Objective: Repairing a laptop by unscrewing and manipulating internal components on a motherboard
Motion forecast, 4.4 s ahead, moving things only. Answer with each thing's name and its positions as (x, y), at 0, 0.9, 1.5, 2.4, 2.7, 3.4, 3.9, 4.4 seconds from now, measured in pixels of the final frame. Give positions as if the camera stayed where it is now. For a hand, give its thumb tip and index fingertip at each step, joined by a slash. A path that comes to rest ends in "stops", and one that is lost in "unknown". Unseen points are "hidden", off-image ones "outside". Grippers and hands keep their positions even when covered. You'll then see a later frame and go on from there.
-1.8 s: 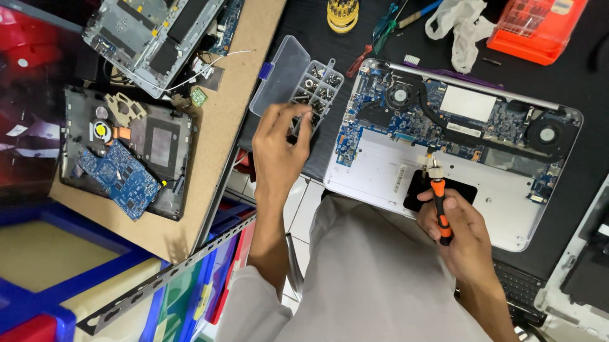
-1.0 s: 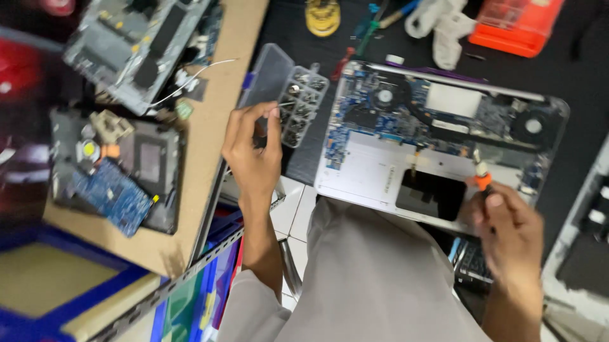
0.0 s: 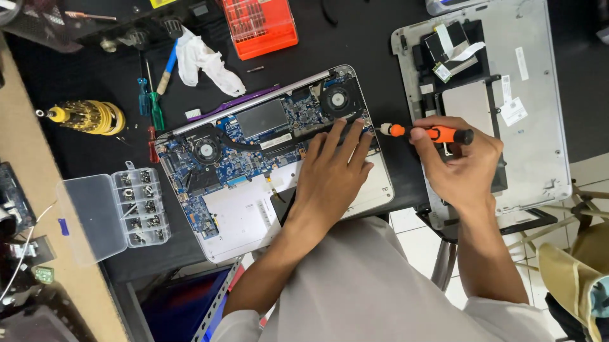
orange and black screwdriver: (428, 133) (398, 122) (376, 130) (379, 127) stops
right hand: (419, 128)/(418, 125) (392, 130)/(403, 115) (404, 132)/(396, 141) (380, 130)/(416, 138) (384, 116)/(440, 141) (367, 112)/(425, 139) (402, 127)/(430, 137) (383, 126)/(405, 123)

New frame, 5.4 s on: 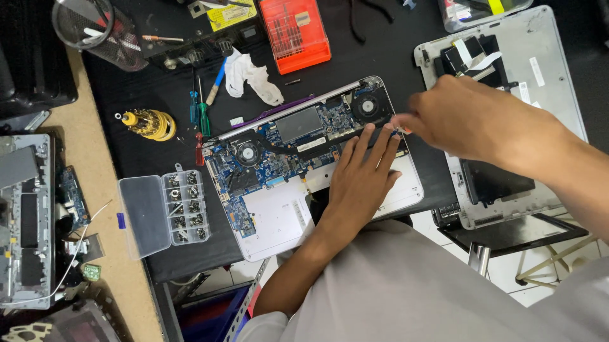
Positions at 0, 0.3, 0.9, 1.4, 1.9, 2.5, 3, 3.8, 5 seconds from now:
orange and black screwdriver: (402, 127) (414, 130) (435, 159) (385, 171) (321, 220) (304, 199) (418, 125) (433, 116) (412, 106)
left hand: (398, 172)/(397, 137) (399, 171)/(397, 137) (382, 171)/(374, 149) (328, 182)/(330, 176) (185, 234)/(182, 231) (181, 230)/(177, 227) (350, 169)/(345, 148) (377, 151)/(376, 108) (380, 147)/(382, 104)
right hand: (392, 120)/(435, 132) (429, 130)/(418, 131) (437, 162)/(431, 151) (401, 175)/(396, 166) (331, 221)/(323, 215) (309, 207)/(304, 192) (414, 125)/(410, 123) (422, 113)/(422, 110) (393, 113)/(423, 109)

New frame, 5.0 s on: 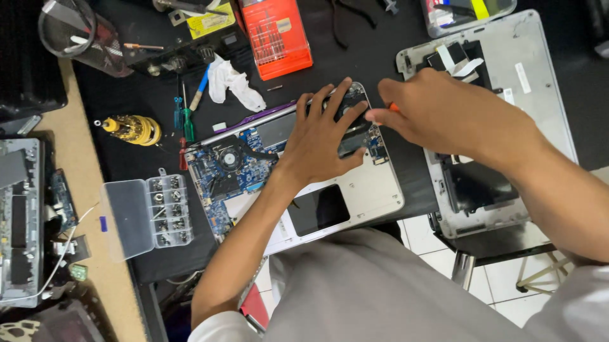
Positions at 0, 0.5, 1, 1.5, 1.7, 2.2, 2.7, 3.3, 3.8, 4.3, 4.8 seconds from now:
orange and black screwdriver: (392, 108) (399, 122) (397, 127) (380, 133) (380, 135) (381, 135) (382, 135) (384, 135) (384, 136) (384, 137) hidden
left hand: (364, 149)/(365, 106) (363, 156)/(370, 111) (365, 157)/(369, 117) (365, 160)/(364, 121) (365, 160)/(368, 122) (365, 162)/(365, 122) (365, 160)/(367, 121) (367, 164)/(363, 123) (366, 163)/(366, 122) stops
right hand: (372, 115)/(404, 111) (389, 128)/(428, 125) (391, 127)/(432, 138) (416, 126)/(364, 125) (374, 135)/(412, 126) (377, 136)/(385, 128) (383, 133)/(395, 138) (387, 132)/(395, 134) (382, 129)/(391, 135) (388, 137)/(391, 134) (372, 148)/(392, 148)

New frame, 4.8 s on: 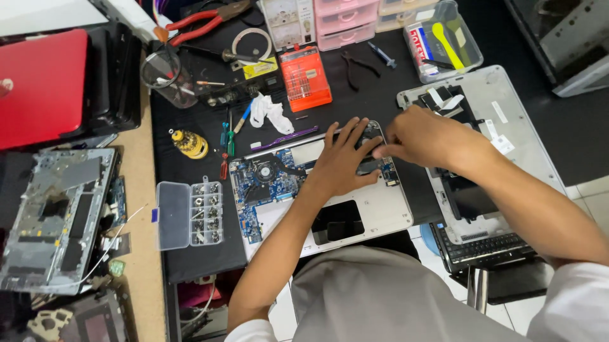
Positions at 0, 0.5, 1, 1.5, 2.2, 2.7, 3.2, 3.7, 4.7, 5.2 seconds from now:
orange and black screwdriver: hidden hidden hidden hidden (390, 148) (414, 142) (404, 167) (389, 158) (300, 200) (314, 193)
left hand: (379, 173)/(379, 141) (378, 171)/(379, 148) (378, 170)/(378, 149) (378, 171)/(376, 150) (380, 170)/(381, 153) (377, 170)/(382, 152) (377, 165)/(377, 144) (374, 153)/(372, 130) (226, 209)/(222, 211) (201, 222)/(200, 219)
right hand: (384, 153)/(399, 156) (383, 148)/(393, 150) (388, 143)/(395, 143) (381, 144)/(397, 143) (397, 150)/(397, 149) (416, 149)/(408, 136) (403, 173)/(404, 162) (400, 158)/(389, 183) (302, 198)/(300, 207) (316, 194)/(309, 194)

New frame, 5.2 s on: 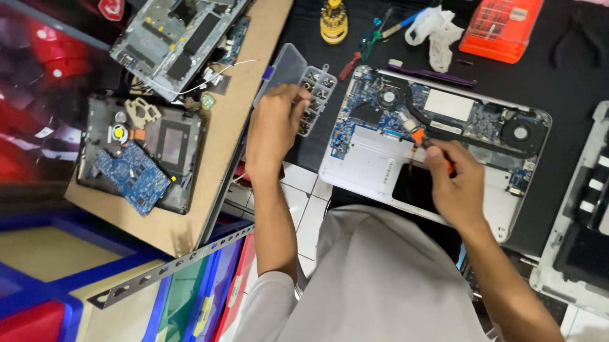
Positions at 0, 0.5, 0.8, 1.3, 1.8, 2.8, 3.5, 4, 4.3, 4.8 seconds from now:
orange and black screwdriver: (430, 146) (569, 171) (597, 189) (590, 177) (551, 156) (602, 185) (550, 119) (543, 124) (525, 139) (515, 137)
left hand: (308, 104)/(308, 101) (441, 136)/(445, 128) (444, 147)/(453, 126) (445, 145)/(453, 121) (439, 146)/(448, 123) (447, 153)/(475, 105) (453, 154)/(469, 110) (450, 154)/(466, 110) (453, 159)/(465, 113) (451, 159)/(464, 114)
right hand: (432, 148)/(424, 144) (573, 168)/(566, 174) outside/(596, 184) (601, 176)/(597, 174) (547, 152)/(570, 151) (601, 180)/outside (540, 113)/(598, 108) (523, 121)/(590, 110) (506, 139)/(585, 130) (494, 138)/(566, 124)

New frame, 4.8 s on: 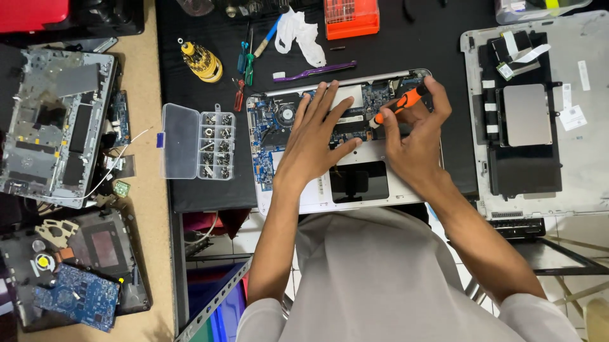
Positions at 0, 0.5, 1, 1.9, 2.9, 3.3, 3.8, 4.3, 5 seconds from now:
orange and black screwdriver: (400, 105) (377, 118) (363, 129) hidden hidden hidden hidden hidden hidden
right hand: (386, 111)/(431, 78) (365, 114)/(380, 111) (363, 119)/(365, 119) (360, 118)/(372, 112) (381, 126)/(383, 118) (386, 122)/(384, 121) (381, 125)/(365, 117) (361, 127)/(357, 116) (365, 124)/(364, 118)

